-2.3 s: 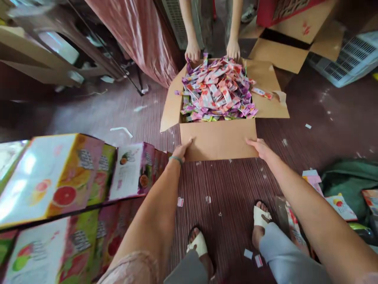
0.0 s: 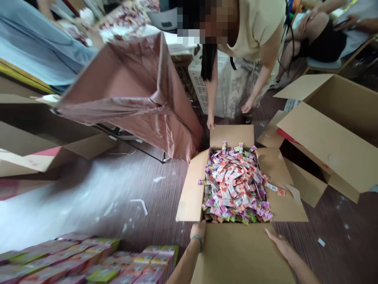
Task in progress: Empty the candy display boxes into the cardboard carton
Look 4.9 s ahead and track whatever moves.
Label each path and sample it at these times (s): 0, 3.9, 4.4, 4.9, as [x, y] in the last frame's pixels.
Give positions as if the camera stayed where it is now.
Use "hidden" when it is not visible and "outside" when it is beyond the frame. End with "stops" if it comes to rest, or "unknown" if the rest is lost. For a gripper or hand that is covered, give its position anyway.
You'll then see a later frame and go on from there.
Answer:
cardboard carton full of candy packets: [235, 189] [239, 175] stops
empty cardboard carton with red print: [334, 130] hidden hidden outside

